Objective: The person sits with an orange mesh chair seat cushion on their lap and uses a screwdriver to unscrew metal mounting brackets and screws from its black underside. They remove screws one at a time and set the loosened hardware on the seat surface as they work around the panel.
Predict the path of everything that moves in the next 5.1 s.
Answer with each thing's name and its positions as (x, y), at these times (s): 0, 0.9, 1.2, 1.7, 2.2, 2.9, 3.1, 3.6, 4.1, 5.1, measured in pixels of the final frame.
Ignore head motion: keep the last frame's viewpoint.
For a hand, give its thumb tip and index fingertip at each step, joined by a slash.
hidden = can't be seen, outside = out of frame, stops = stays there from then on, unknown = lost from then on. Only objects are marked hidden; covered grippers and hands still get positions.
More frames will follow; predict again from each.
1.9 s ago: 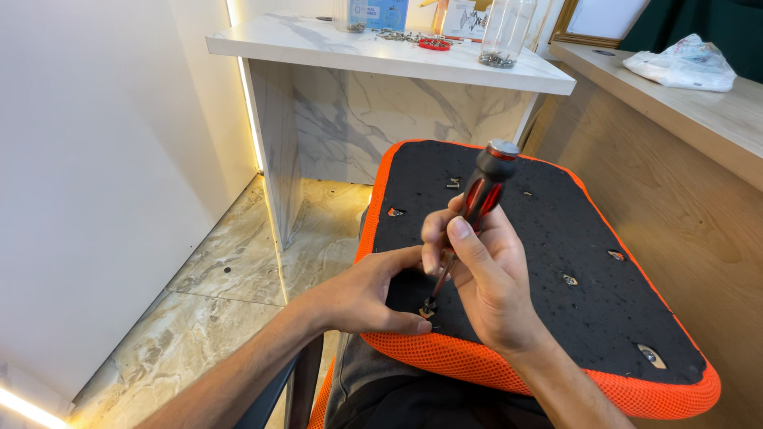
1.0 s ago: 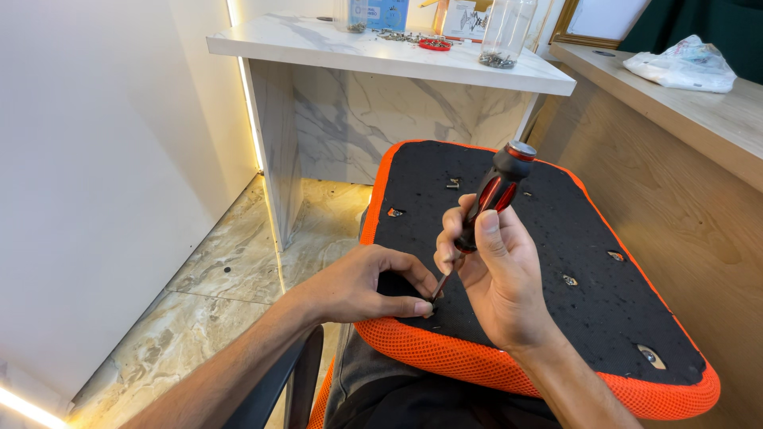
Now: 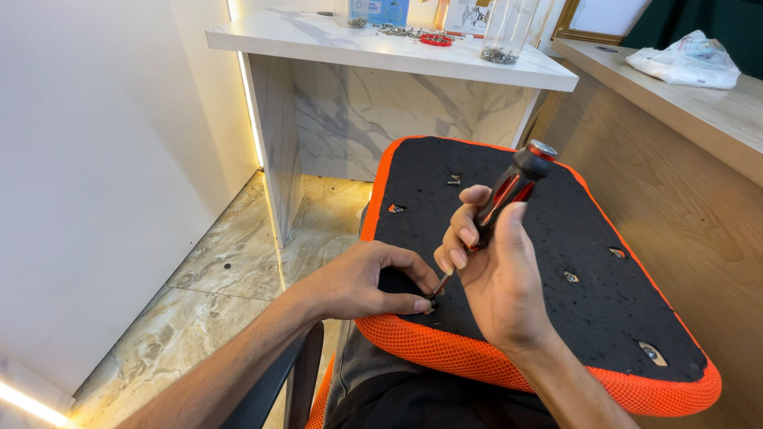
red and black screwdriver: (491, 218) (496, 220) (471, 214) (481, 217) (489, 216) (480, 216) (480, 216) (475, 216) (470, 216) (482, 217)
left hand: (423, 309)/(433, 291) (425, 313)/(431, 292) (426, 313)/(434, 291) (422, 276)/(439, 259) (427, 258)/(421, 235) (425, 270)/(426, 258) (421, 262)/(425, 229) (430, 274)/(429, 256) (432, 277)/(428, 254) (436, 285)/(429, 256)
right hand: (523, 199)/(464, 194) (489, 198)/(464, 205) (485, 211)/(449, 197) (487, 210)/(462, 200) (504, 205)/(464, 198) (509, 210)/(461, 201) (488, 208)/(455, 196) (477, 217)/(451, 199) (479, 212)/(446, 202) (525, 207)/(456, 187)

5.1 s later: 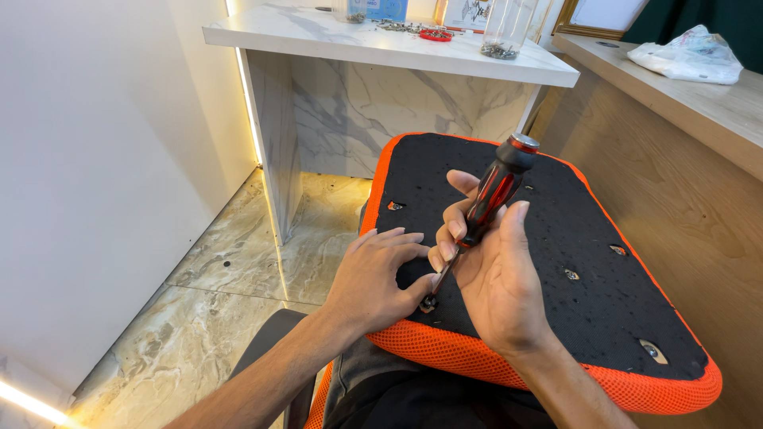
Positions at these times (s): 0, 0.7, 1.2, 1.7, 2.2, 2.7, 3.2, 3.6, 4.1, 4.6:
right hand: (525, 204)/(454, 184) (484, 217)/(453, 206) (493, 209)/(460, 196) (473, 218)/(452, 218) (478, 217)/(444, 197) (496, 205)/(448, 186) (499, 207)/(446, 196) (513, 211)/(459, 188) (518, 203)/(458, 191) (484, 206)/(453, 201)

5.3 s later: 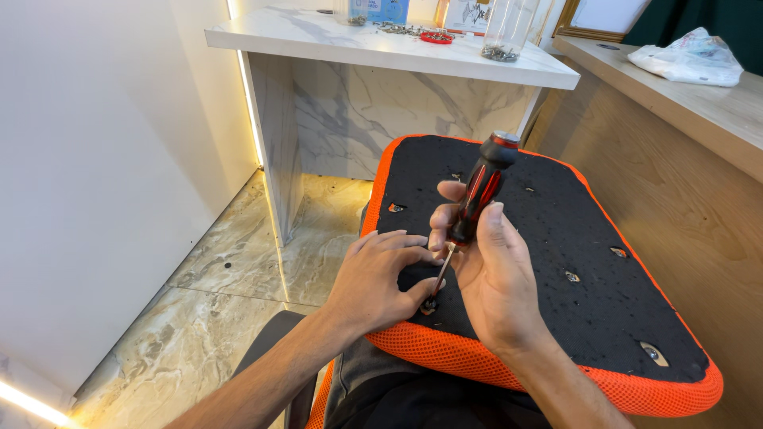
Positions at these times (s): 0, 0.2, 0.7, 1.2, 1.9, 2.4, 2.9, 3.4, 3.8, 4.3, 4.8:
red and black screwdriver: (470, 213) (453, 221) (464, 220) (471, 214) (476, 215) (469, 215) (461, 215) (466, 216) (474, 216) stops
right hand: (495, 206)/(446, 189) (453, 227)/(443, 209) (451, 222)/(443, 206) (488, 207)/(449, 194) (469, 214)/(460, 207) (470, 215)/(453, 200) (486, 211)/(439, 205) (487, 209)/(440, 206) (501, 210)/(450, 193) stops

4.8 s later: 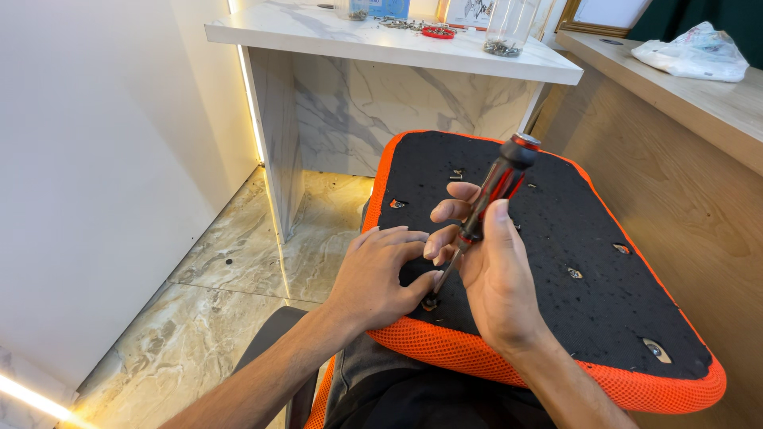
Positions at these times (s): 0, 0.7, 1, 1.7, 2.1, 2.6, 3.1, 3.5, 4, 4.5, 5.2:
left hand: (438, 280)/(431, 262) (424, 262)/(437, 255) stops
right hand: (499, 206)/(451, 194) (470, 215)/(457, 197) (505, 206)/(455, 191) (448, 241)/(465, 216) (488, 209)/(453, 198) (491, 203)/(462, 187) (495, 206)/(456, 193) (511, 205)/(455, 190) (489, 208)/(454, 189) (478, 214)/(460, 193) (490, 210)/(453, 187)

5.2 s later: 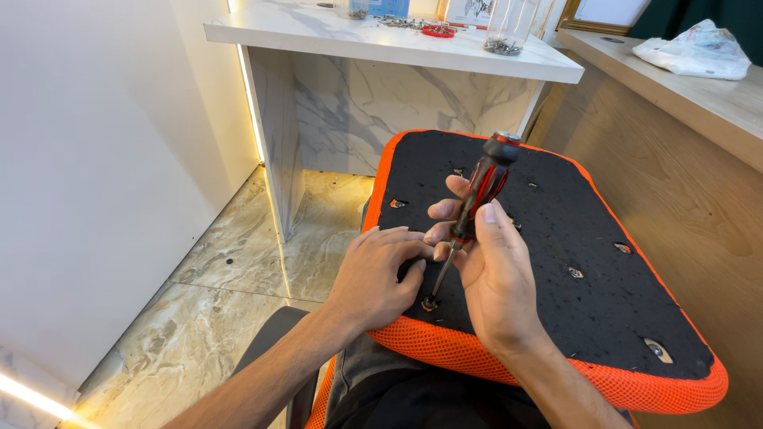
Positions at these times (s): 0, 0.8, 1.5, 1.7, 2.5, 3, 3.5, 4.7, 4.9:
red and black screwdriver: (471, 211) (472, 215) (487, 220) (490, 218) (466, 215) (476, 213) (482, 215) (471, 214) (471, 217)
right hand: (490, 209)/(453, 186) (465, 218)/(456, 199) (465, 214)/(462, 207) (509, 209)/(466, 187) (469, 220)/(445, 197) (496, 211)/(459, 179) (500, 206)/(463, 185) (498, 210)/(444, 192) (466, 218)/(455, 198)

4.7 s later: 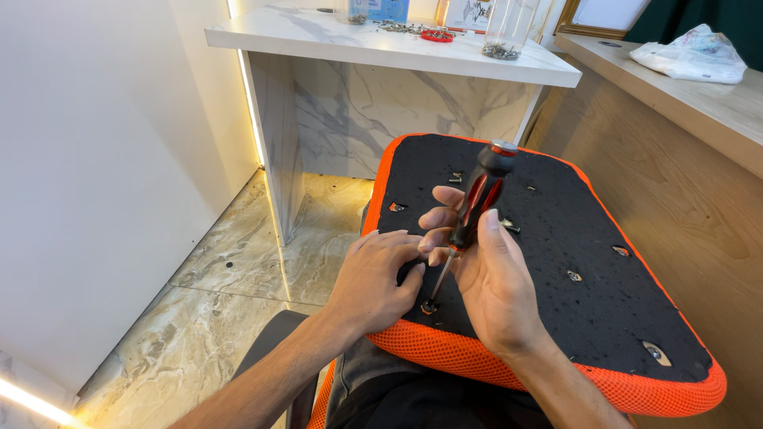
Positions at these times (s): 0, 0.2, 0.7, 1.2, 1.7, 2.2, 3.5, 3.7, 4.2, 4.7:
right hand: (496, 214)/(443, 196) (464, 222)/(453, 202) (455, 235)/(450, 216) (470, 222)/(447, 204) (486, 217)/(452, 187) (494, 216)/(455, 191) (497, 211)/(455, 190) (469, 218)/(458, 204) (484, 216)/(446, 196) (501, 214)/(460, 196)

